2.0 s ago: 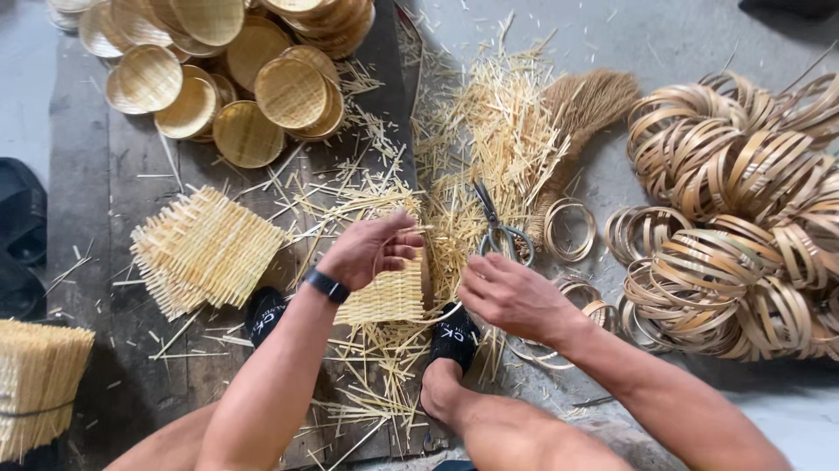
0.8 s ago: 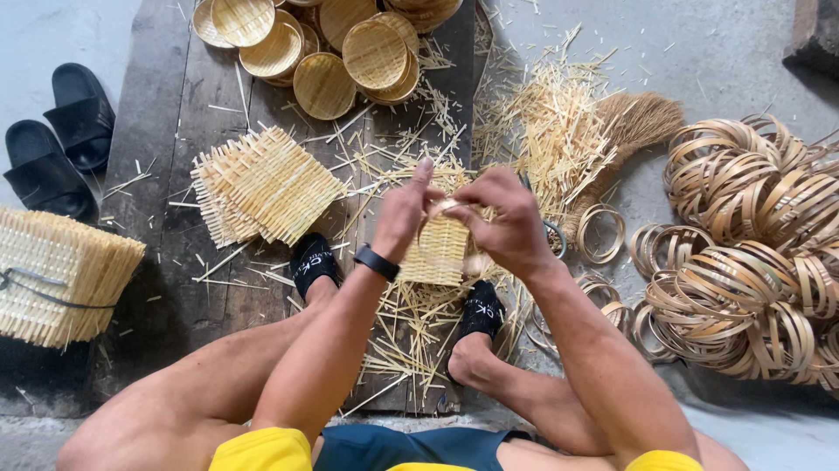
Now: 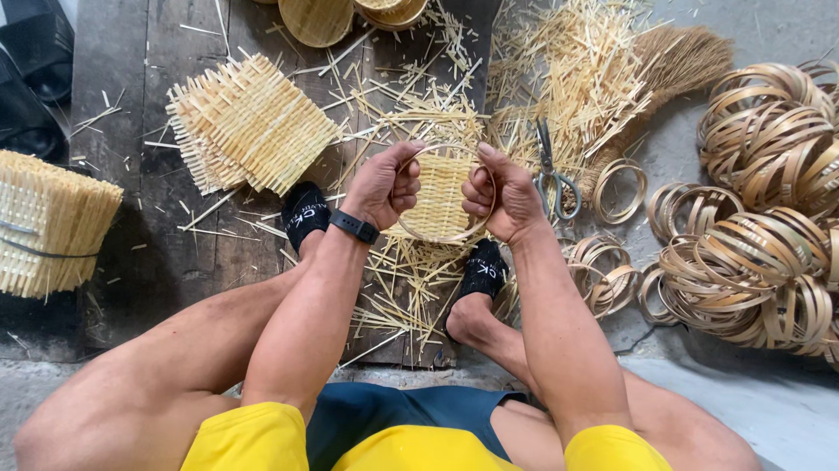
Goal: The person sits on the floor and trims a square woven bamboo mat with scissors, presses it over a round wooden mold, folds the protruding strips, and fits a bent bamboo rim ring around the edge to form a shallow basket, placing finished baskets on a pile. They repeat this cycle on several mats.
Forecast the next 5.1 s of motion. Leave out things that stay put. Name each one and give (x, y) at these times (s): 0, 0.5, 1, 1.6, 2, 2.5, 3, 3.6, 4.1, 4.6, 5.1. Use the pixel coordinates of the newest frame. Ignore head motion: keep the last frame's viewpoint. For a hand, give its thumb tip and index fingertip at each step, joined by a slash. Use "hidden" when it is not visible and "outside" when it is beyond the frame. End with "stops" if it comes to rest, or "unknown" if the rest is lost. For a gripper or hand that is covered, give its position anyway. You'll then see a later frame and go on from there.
bamboo rim ring: (444, 191) (442, 185) (433, 186) (434, 193) (433, 186) (434, 182) (441, 171) (438, 170) (433, 168) (430, 171) (464, 154)
woven bamboo mat: (439, 196) (439, 196) (439, 196) (439, 196) (439, 196) (439, 196) (437, 182) (432, 184) (422, 187) (422, 181) (451, 159)
left hand: (419, 144)/(404, 168) (405, 137)/(406, 156) (398, 174)/(399, 170) (402, 179)/(400, 175) (401, 173)/(397, 165) (403, 172)/(398, 164) (444, 132)/(447, 131) (444, 131)/(441, 132) (421, 137)/(412, 124) (416, 148)/(404, 141) (458, 184)/(459, 178)
right hand: (485, 150)/(492, 179) (486, 162)/(478, 173) (465, 183)/(467, 176) (466, 189)/(469, 184) (463, 180)/(466, 177) (462, 173)/(467, 171) (417, 192)/(413, 203) (459, 148)/(461, 163) (418, 131)/(431, 139) (437, 126)/(437, 128) (584, 186)/(588, 182)

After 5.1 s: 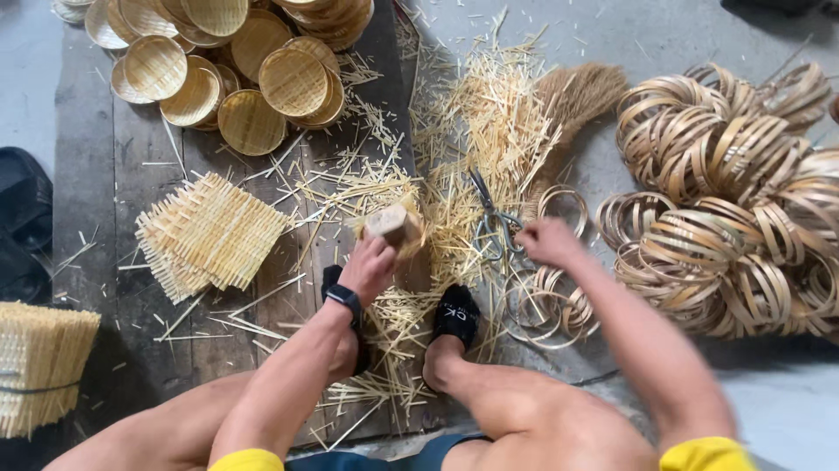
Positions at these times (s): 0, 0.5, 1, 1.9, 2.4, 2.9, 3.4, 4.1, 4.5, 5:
metal scissors: (494, 220) (491, 209) (482, 260) (463, 256) (465, 249) (452, 242) (453, 244) (446, 235) stops
round wooden mold: (388, 225) (391, 240) (393, 231) (395, 234) (401, 237) stops
left hand: (393, 263)/(390, 259) (411, 252)/(401, 218) (400, 249)/(405, 217) (405, 256)/(394, 223) (416, 254)/(405, 222) (403, 255)/(393, 218) (390, 258)/(407, 222) (406, 264)/(420, 238) (411, 259)/(400, 215) (404, 261)/(401, 220)
right hand: (512, 238)/(518, 233) (502, 239)/(515, 219) (468, 260)/(487, 260) (456, 265)/(476, 261) (471, 245)/(484, 245) (464, 249)/(477, 237) (474, 244)/(477, 239) (464, 246)/(472, 231) (456, 246)/(473, 238) (463, 252)/(473, 238)

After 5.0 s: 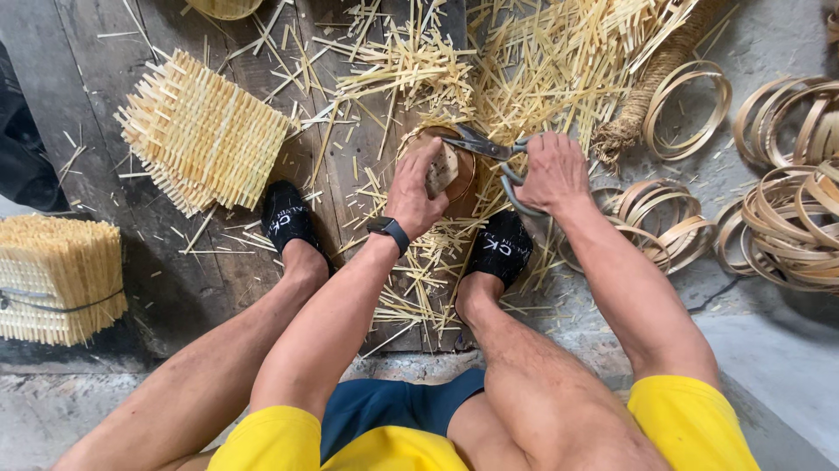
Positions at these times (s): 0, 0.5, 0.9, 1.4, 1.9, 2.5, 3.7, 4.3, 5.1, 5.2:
metal scissors: (502, 153) (505, 155) (505, 154) (509, 156) (518, 157) (560, 117) stops
round wooden mold: (440, 167) (440, 169) (440, 171) (439, 170) (441, 177) (444, 200) (431, 178) (450, 174) (447, 170) (441, 169)
left hand: (439, 195)/(436, 138) (421, 193)/(455, 152) (422, 190)/(458, 162) (429, 201)/(458, 180) (425, 213)/(456, 190) (433, 163)/(436, 151) (407, 176)/(409, 164) (429, 132)/(433, 132) (397, 126)/(408, 134) (417, 140)/(429, 157)
right hand: (523, 173)/(540, 155) (535, 165)/(544, 158) (539, 161)/(546, 155) (536, 161)/(547, 161) (537, 166)/(553, 171) (476, 181)/(476, 173) (463, 182)/(460, 192) (443, 185)/(452, 184) (465, 178)/(451, 168) (465, 170)/(446, 160)

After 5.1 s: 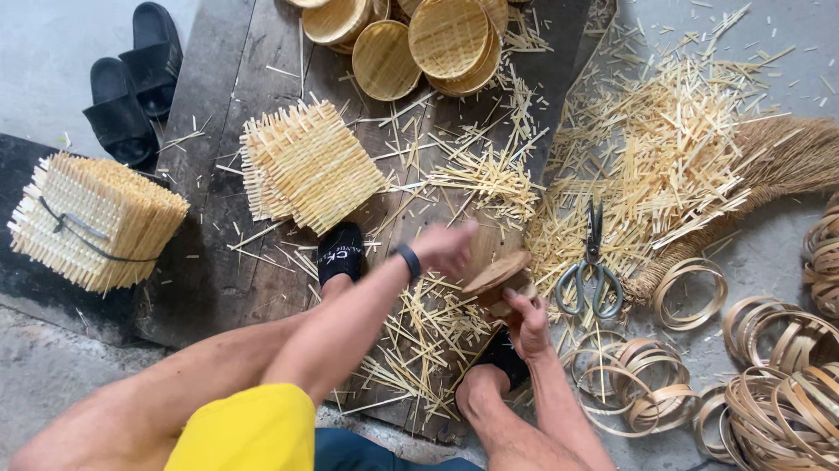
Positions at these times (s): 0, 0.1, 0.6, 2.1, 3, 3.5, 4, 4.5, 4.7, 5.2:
round wooden mold: (499, 279) (491, 276) (469, 257) hidden hidden hidden hidden hidden hidden hidden
woven bamboo mat: (321, 167) (321, 167) (320, 164) (451, 272) stops
bamboo rim ring: hidden hidden hidden (696, 310) (597, 358) (534, 467) (476, 415) (463, 354) (461, 350) (465, 279)
left hand: (468, 230)/(471, 238) (479, 246)/(480, 262) (343, 193)/(346, 159) (415, 245)/(393, 226) (574, 331)/(583, 318) (530, 343)/(519, 387) (457, 280)/(451, 353) (446, 275)/(429, 306) (450, 274)/(425, 301) (435, 249)/(433, 244)
right hand: (513, 291)/(501, 278) (516, 285)/(499, 271) (494, 280)/(488, 277) (651, 316)/(678, 319) (622, 418)/(614, 405) (525, 425)/(540, 414) (456, 350)/(478, 352) (536, 331)/(494, 341) (522, 321)/(489, 337) (502, 282)/(508, 281)

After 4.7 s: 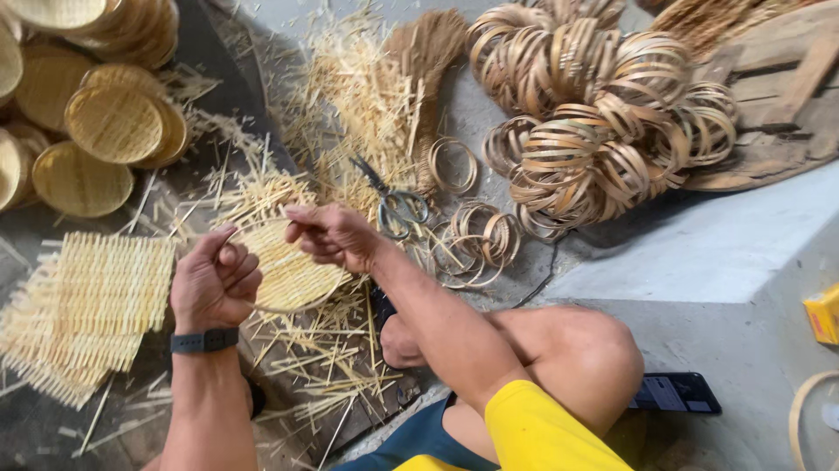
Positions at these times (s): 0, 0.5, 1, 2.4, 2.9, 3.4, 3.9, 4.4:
woven bamboo mat: (288, 267) (288, 267) (288, 267) (288, 267) (300, 239) stops
bamboo rim ring: (282, 262) (286, 242) stops
left hand: (225, 221)/(221, 251) (242, 239)/(239, 239) (255, 253)/(250, 252) (257, 251)/(249, 251) (275, 209)/(275, 205) (275, 206)/(274, 209) (274, 197)/(275, 205) (285, 216)/(277, 211)
right hand: (293, 206)/(290, 237) (312, 221)/(317, 218) (314, 225)/(314, 219) (310, 225)/(312, 218) (296, 267)/(302, 283) (296, 268)/(304, 285) (293, 213)/(314, 221) (304, 204)/(315, 212)

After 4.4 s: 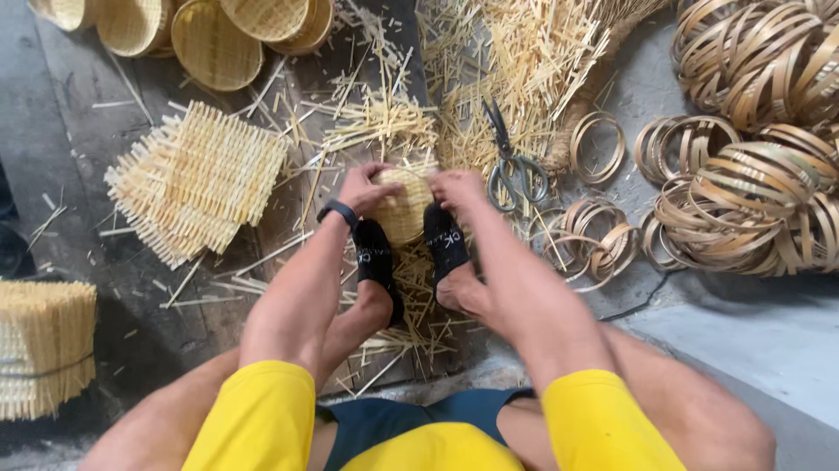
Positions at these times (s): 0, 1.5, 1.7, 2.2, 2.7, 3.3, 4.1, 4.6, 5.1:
metal scissors: (507, 158) (485, 186) (477, 186) (475, 178) (481, 181) (471, 175) stops
woven bamboo mat: (402, 201) (416, 168) (415, 169) (417, 177) (419, 186) stops
bamboo rim ring: (402, 204) (415, 176) (412, 176) (415, 182) stops
left hand: (406, 175)/(397, 164) (435, 201)/(408, 157) (433, 198)/(408, 158) (428, 201)/(413, 161) (421, 206)/(418, 165) (424, 210)/(432, 172) (433, 211)/(432, 191) (426, 207)/(416, 162) (416, 208)/(421, 163)
right hand: (429, 167)/(436, 178) (487, 207)/(509, 189) (487, 202)/(503, 190) (494, 186)/(503, 180) (497, 186)/(510, 179) (486, 191)/(502, 178) (487, 190)/(504, 177) (502, 191)/(504, 176) (496, 184)/(504, 180)

